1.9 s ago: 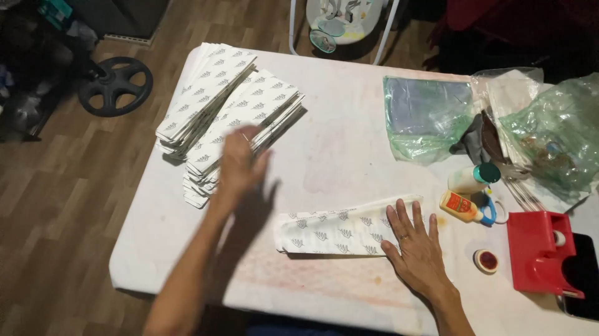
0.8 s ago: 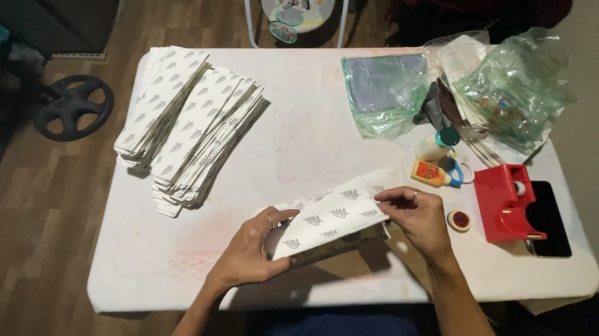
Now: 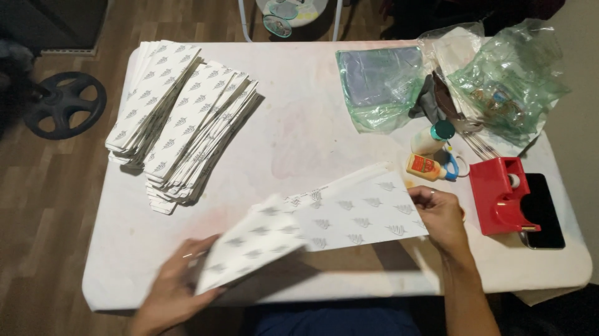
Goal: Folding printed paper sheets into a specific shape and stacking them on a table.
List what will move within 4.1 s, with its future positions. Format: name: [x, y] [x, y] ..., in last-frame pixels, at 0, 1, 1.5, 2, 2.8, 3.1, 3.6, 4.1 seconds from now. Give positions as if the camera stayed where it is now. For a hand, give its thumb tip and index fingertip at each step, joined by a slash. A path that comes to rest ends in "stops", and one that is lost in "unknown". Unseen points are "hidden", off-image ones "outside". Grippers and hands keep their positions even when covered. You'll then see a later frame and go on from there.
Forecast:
bundle of nested printed paper sleeves: [248, 246] [293, 250] [253, 263] [296, 252] [293, 256] [287, 258] [182, 259] [218, 253]
printed paper sleeve: [360, 215] [321, 201] hidden hidden hidden hidden hidden hidden
printed paper sleeve: hidden [354, 226] [311, 207] [311, 207] [311, 207] [311, 207] [311, 207] hidden
printed paper sleeve: hidden hidden hidden [358, 232] [389, 195] [389, 195] [389, 195] hidden
printed paper sleeve: hidden hidden hidden hidden hidden [350, 238] [385, 196] [347, 212]
left hand: [223, 287]/[218, 237] [270, 290]/[266, 236] [229, 303]/[224, 252] [273, 290]/[270, 238] [267, 295]/[265, 241] [261, 297]/[260, 246] [166, 312]/[150, 263] [198, 302]/[188, 251]
right hand: [397, 208]/[398, 196] [373, 222]/[369, 210] [370, 213]/[366, 210] [360, 231]/[356, 221] [345, 242]/[345, 234] [357, 237]/[351, 220] [443, 193]/[441, 179] [408, 207]/[407, 196]

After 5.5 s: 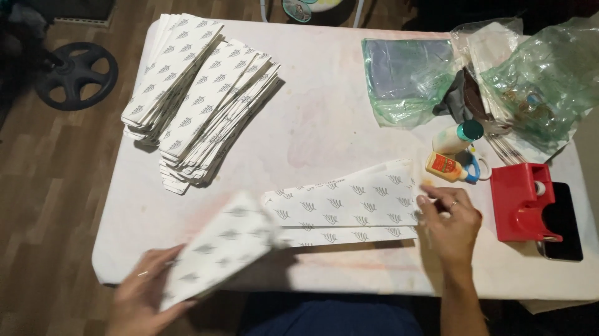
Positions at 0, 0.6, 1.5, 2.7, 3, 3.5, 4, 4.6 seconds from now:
bundle of nested printed paper sleeves: [220, 250] [301, 247] [306, 248] [199, 239] [265, 204] [358, 205] hidden hidden
stack of printed paper sleeves: [339, 213] [339, 213] [339, 213] [339, 213] [339, 213] [352, 205] [334, 202] [342, 196]
printed paper sleeve: hidden [376, 234] [342, 196] hidden hidden hidden hidden hidden
printed paper sleeve: hidden hidden [374, 235] [364, 204] [356, 204] hidden hidden hidden
left hand: [196, 299]/[181, 247] [266, 285]/[266, 233] [271, 285]/[273, 232] [181, 287]/[160, 237] [231, 252]/[225, 201] [340, 249]/[340, 181] [318, 229]/[335, 171] [342, 226]/[335, 181]
right hand: [422, 197]/[425, 184] [383, 232]/[387, 215] [370, 239]/[370, 219] [419, 215]/[426, 194] [426, 204]/[418, 200] [405, 221]/[422, 178] [376, 232]/[344, 172] [360, 216]/[352, 187]

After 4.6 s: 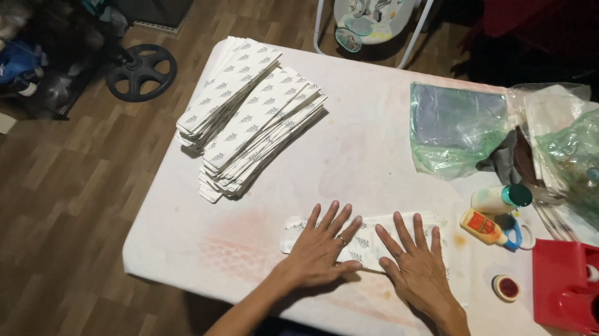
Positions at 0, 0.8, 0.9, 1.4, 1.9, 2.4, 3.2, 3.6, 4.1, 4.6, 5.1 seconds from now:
bundle of nested printed paper sleeves: [253, 117] [276, 106] [296, 122] [358, 261] [360, 269] [352, 285] [302, 281] [346, 284] [225, 267] [330, 304] [307, 300]
printed paper sleeve: hidden hidden hidden hidden hidden hidden hidden [402, 275] [375, 237] [376, 223] [376, 223]
left hand: [363, 266]/[362, 218] [260, 140]/[241, 106] [269, 163]/[256, 129] [321, 309]/[324, 232] [325, 314]/[327, 248] [298, 321]/[315, 261] [259, 325]/[272, 260] [299, 322]/[311, 259] [176, 315]/[182, 258] [275, 322]/[294, 265] [256, 306]/[274, 264]
right hand: [382, 258]/[378, 226] [420, 252]/[418, 213] [437, 240]/[432, 214] [414, 251]/[408, 239] [412, 264]/[410, 248] [417, 269]/[417, 259] [414, 272]/[412, 252] [407, 275]/[407, 263] [452, 255]/[454, 250] [394, 278]/[394, 268] [422, 273]/[416, 269]

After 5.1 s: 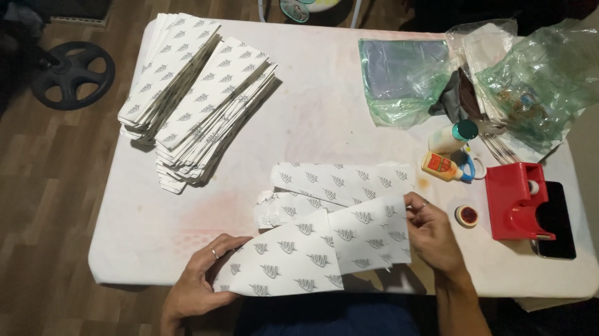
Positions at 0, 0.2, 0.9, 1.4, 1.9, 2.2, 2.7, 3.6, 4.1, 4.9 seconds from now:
bundle of nested printed paper sleeves: [281, 259] [236, 254] [185, 266] [185, 266] [185, 266] [185, 266] [185, 266] [185, 266] [185, 266] [184, 237]
stack of printed paper sleeves: [329, 202] [329, 202] [329, 202] [329, 202] [329, 202] [329, 202] [329, 202] [342, 196] [331, 197] [331, 197]
printed paper sleeve: [365, 235] [364, 218] [383, 204] [390, 203] [338, 182] [338, 182] [338, 182] hidden hidden hidden
printed paper sleeve: hidden hidden [326, 195] [279, 192] [303, 205] [338, 223] [164, 217] [343, 196] [334, 198] [334, 198]
left hand: [241, 283]/[251, 240] [199, 291]/[205, 241] [293, 239]/[274, 182] [238, 226]/[237, 172] [271, 248]/[268, 196] [302, 262]/[307, 206] [135, 277]/[116, 228] [311, 228]/[334, 162] [343, 217]/[333, 174] [226, 260]/[175, 213]
right hand: [391, 218]/[386, 216] [429, 202]/[431, 186] [445, 202]/[448, 190] [454, 204]/[456, 192] [413, 195]/[410, 183] [394, 214]/[397, 197] [418, 196]/[417, 193] [381, 228]/[351, 165] [341, 226]/[343, 174] [385, 210]/[396, 169]

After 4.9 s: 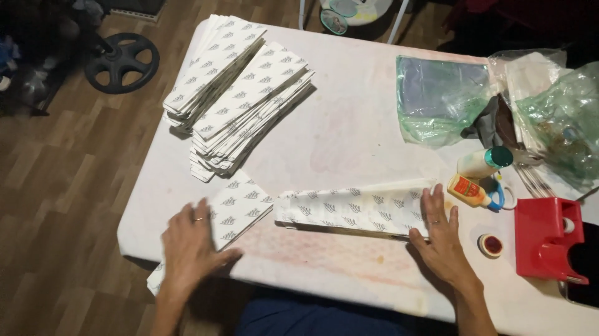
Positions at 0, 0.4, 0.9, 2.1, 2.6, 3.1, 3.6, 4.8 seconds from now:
bundle of nested printed paper sleeves: [215, 224] [214, 222] [337, 241] [302, 246] [350, 255] [242, 241] [321, 262] [408, 218]
stack of printed paper sleeves: [354, 209] [354, 209] [354, 209] [354, 209] [354, 209] [354, 209] [354, 209] [369, 212]
printed paper sleeve: hidden hidden hidden hidden [389, 243] [375, 210] [366, 204] hidden
left hand: [243, 253]/[203, 200] [199, 264]/[182, 229] [298, 283]/[302, 215] [261, 280]/[263, 221] [299, 281]/[304, 222] [207, 278]/[201, 227] [278, 285]/[285, 225] [348, 256]/[376, 186]
right hand: [408, 228]/[425, 188] [426, 227]/[447, 193] [379, 226]/[373, 213] [413, 218]/[409, 211] [391, 237]/[390, 225] [437, 211]/[437, 206] [379, 246]/[377, 224] [425, 232]/[460, 175]

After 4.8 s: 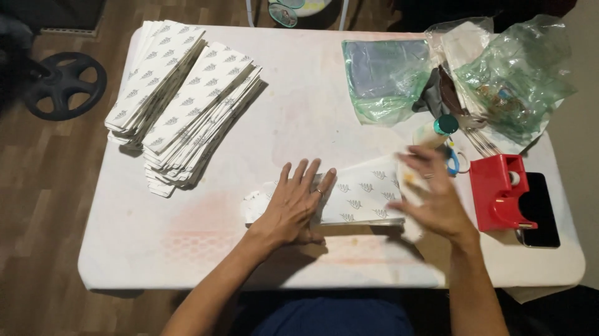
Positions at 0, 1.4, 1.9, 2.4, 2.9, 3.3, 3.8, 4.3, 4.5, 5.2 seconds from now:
bundle of nested printed paper sleeves: [197, 96] [197, 96] [200, 94] [196, 94] [318, 193] [306, 223] [195, 252] [299, 249] [299, 247] [237, 260]
printed paper sleeve: hidden hidden hidden hidden hidden [369, 208] [331, 199] [327, 195] [327, 195] hidden
printed paper sleeve: hidden hidden hidden hidden hidden hidden hidden hidden [361, 234] [333, 204]
left hand: [320, 244]/[334, 171] [316, 212]/[306, 176] [220, 107]/[183, 90] [215, 111]/[169, 82] [291, 237]/[280, 183] [276, 270]/[267, 210] [174, 310]/[157, 250] [269, 292]/[266, 230] [269, 291]/[265, 230] [215, 309]/[210, 246]
right hand: [385, 207]/[408, 147] [365, 207]/[365, 176] [392, 200]/[398, 181] [397, 195]/[400, 180] [368, 183]/[372, 164] [368, 207]/[367, 190] [405, 178]/[405, 170] [346, 225]/[347, 212] [354, 219]/[353, 209] [371, 206]/[368, 203]

